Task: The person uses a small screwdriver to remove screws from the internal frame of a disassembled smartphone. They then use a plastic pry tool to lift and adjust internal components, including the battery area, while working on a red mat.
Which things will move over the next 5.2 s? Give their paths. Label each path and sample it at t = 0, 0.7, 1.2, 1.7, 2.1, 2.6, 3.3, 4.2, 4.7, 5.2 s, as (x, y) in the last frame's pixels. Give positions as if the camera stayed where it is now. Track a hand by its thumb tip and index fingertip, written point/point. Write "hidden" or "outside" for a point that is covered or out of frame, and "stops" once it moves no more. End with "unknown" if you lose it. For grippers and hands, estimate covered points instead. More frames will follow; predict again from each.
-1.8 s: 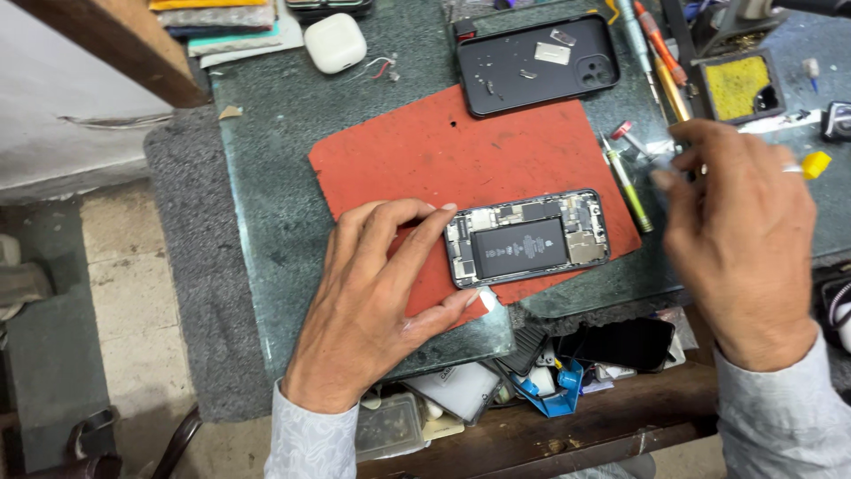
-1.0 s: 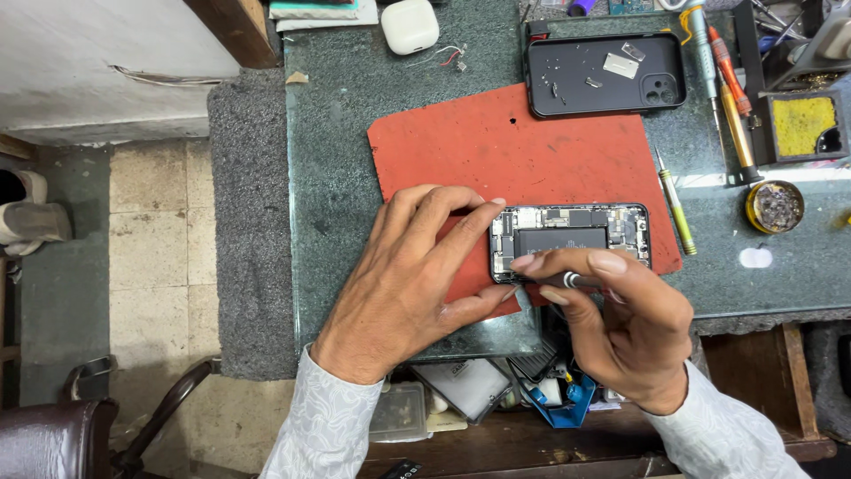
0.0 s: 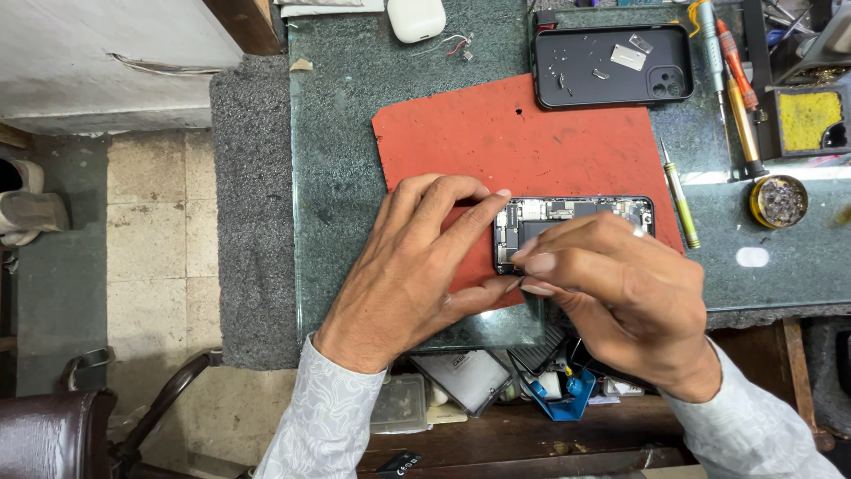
gray precision screwdriver with red cap: hidden hidden (542, 270) (558, 255) (592, 241) (589, 240) (550, 256) hidden hidden hidden
left hand: (511, 298)/(503, 200) (515, 296)/(509, 202) (516, 302)/(507, 204) (519, 304)/(507, 193) (519, 297)/(515, 228) (507, 269)/(500, 247) (494, 247)/(492, 223) (487, 248)/(494, 220) (494, 252)/(498, 216) (492, 253)/(496, 224)
right hand: (537, 279)/(546, 252) (557, 282)/(554, 255) (563, 286)/(552, 259) (546, 273)/(560, 213) (564, 261)/(632, 195) (562, 255)/(638, 196) (529, 267)/(568, 213) (527, 283)/(486, 273) (533, 284)/(516, 256) (530, 278)/(518, 254)

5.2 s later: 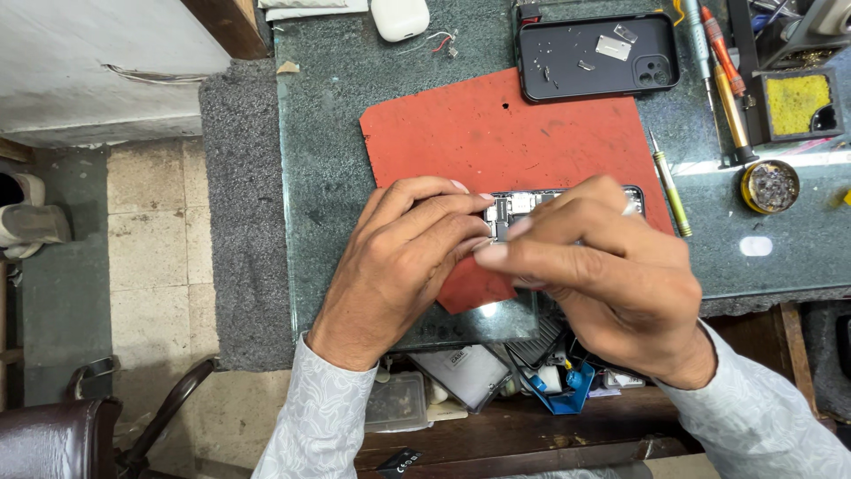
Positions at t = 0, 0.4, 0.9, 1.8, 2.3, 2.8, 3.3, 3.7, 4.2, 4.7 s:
gray precision screwdriver with red cap: hidden (510, 260) (522, 245) (577, 219) (701, 192) (733, 174) (727, 173) (726, 172) (725, 180) (753, 178)
left hand: (478, 247)/(481, 218) (480, 245)/(482, 220) (489, 242)/(485, 219) (492, 246)/(483, 222) (504, 204)/(502, 186) (586, 31)/(571, 21) (584, 28)/(567, 24) (583, 19)/(571, 16) (545, 69)/(539, 59) (594, 272)/(575, 178)
right hand: (514, 270)/(498, 246) (519, 271)/(499, 235) (519, 266)/(525, 199) (553, 231)/(623, 174) (659, 191)/(774, 155) (700, 171)/(809, 138) (693, 171)/(801, 131) (691, 172)/(799, 132) (693, 179)/(804, 138) (729, 197)/(844, 160)

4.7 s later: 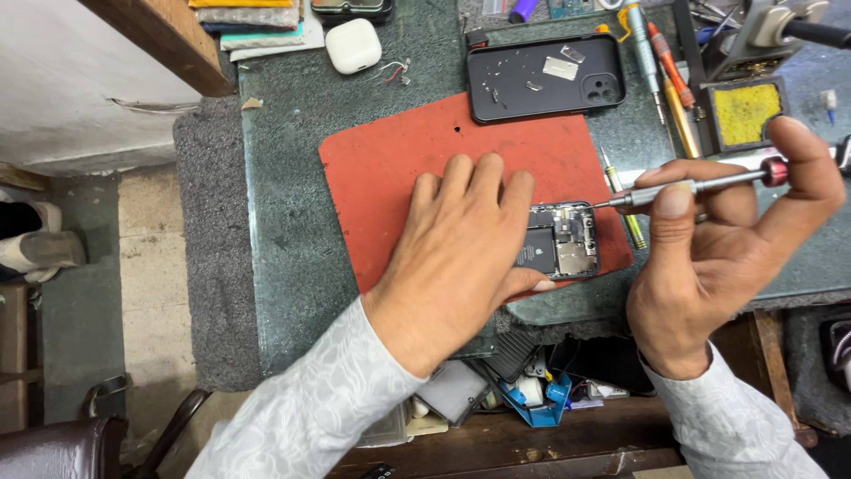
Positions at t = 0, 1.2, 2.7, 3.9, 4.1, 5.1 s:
opened smartphone with exposed battery: (529, 245) (447, 210) (482, 232) (481, 229) (492, 227) (492, 227)
gray precision screwdriver with red cap: (689, 188) (675, 190) (616, 192) (623, 193) (637, 185) (649, 186)
left hand: (541, 285)/(514, 196) (422, 230)/(397, 211) (511, 277)/(472, 195) (516, 288)/(471, 193) (504, 244)/(491, 179) (511, 73)/(506, 60)
right hand: (669, 207)/(771, 168) (669, 203)/(751, 160) (598, 197)/(655, 172) (610, 195)/(669, 167) (622, 185)/(688, 159) (632, 186)/(706, 153)

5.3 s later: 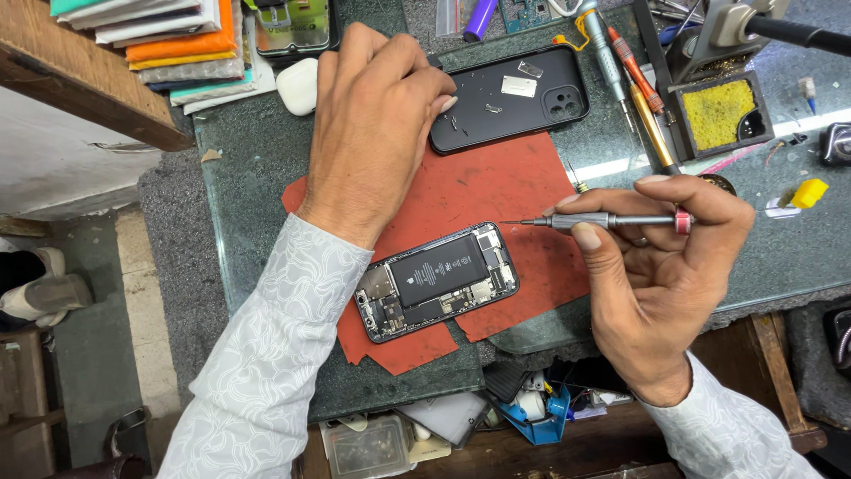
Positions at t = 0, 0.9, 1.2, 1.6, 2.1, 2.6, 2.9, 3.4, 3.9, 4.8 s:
gray precision screwdriver with red cap: (602, 221) (592, 243) (585, 240) (588, 237) (585, 238) (588, 237) (623, 221) (625, 219) (622, 219) (610, 232)
left hand: (451, 103)/(448, 90) (479, 307)/(443, 232) (492, 319)/(451, 241) (495, 315)/(454, 241) (482, 284)/(489, 217) (455, 248)/(489, 231) (445, 231)/(471, 209) (545, 85)/(548, 74) (553, 67)/(568, 60) (466, 300)/(425, 222)
right hand: (588, 220)/(654, 186) (578, 243)/(637, 209) (572, 243)/(626, 213) (573, 242)/(627, 210) (571, 242)/(623, 209) (575, 241)/(630, 207) (616, 222)/(681, 187) (617, 217)/(686, 183) (609, 218)/(673, 182) (601, 228)/(667, 191)

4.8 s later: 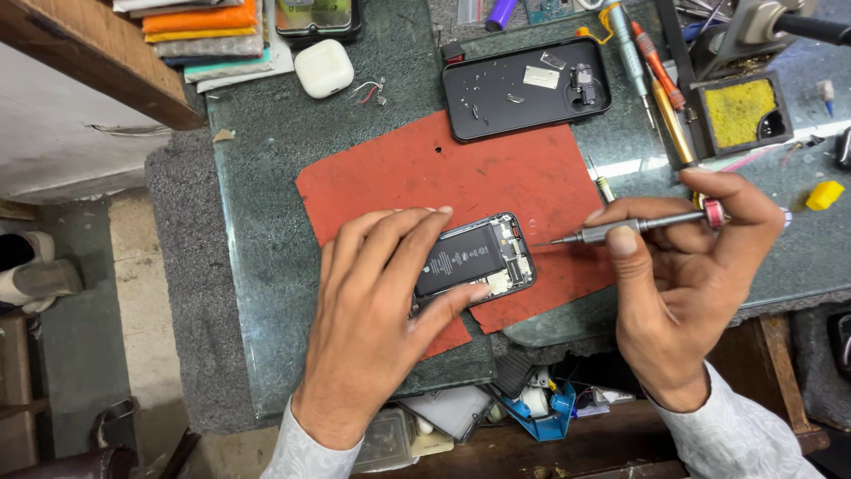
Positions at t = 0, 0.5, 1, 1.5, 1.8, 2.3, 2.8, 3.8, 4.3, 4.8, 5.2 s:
gray precision screwdriver with red cap: (630, 226) (613, 235) (605, 231) (621, 231) (617, 238) (617, 248) (611, 263) (563, 274) (532, 285) (546, 282) (553, 279)
left hand: (481, 291)/(442, 209) (488, 317)/(447, 219) (493, 315)/(458, 218) (493, 317)/(451, 220) (492, 317)/(448, 218) (491, 319)/(451, 222) (490, 319)/(449, 216) (487, 319)/(445, 220) stops
right hand: (620, 221)/(692, 185) (610, 232)/(667, 186) (601, 230)/(656, 176) (615, 229)/(681, 186) (608, 238)/(675, 193) (607, 249)/(674, 206) (602, 264)/(665, 228) (554, 271)/(583, 245) (537, 287)/(549, 265) (554, 287)/(548, 262) (569, 282)/(563, 255)

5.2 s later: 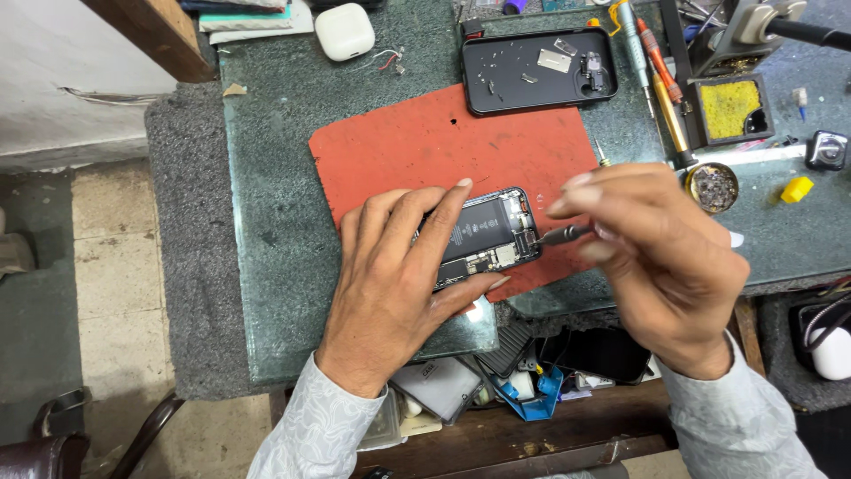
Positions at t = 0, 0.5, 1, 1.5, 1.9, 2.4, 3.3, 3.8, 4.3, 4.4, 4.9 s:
gray precision screwdriver with red cap: (572, 233) (570, 238) (616, 202) (637, 195) (648, 161) (649, 158) (598, 213) (630, 218) (622, 215) (619, 214) (625, 203)
left hand: (496, 286)/(460, 186) (497, 282)/(461, 184) (507, 285)/(472, 181) (541, 245)/(532, 220) (514, 100)/(509, 85) (514, 26)/(511, 7) (480, 178)/(450, 180) (479, 179)/(449, 173) stops
right hand: (585, 238)/(585, 208) (580, 231)/(582, 198) (596, 212)/(668, 132) (613, 206)/(707, 124) (629, 165)/(720, 101) (626, 165)/(717, 98) (577, 221)/(649, 162) (610, 218)/(695, 164) (604, 222)/(672, 160) (603, 224)/(670, 159) (607, 204)/(682, 146)

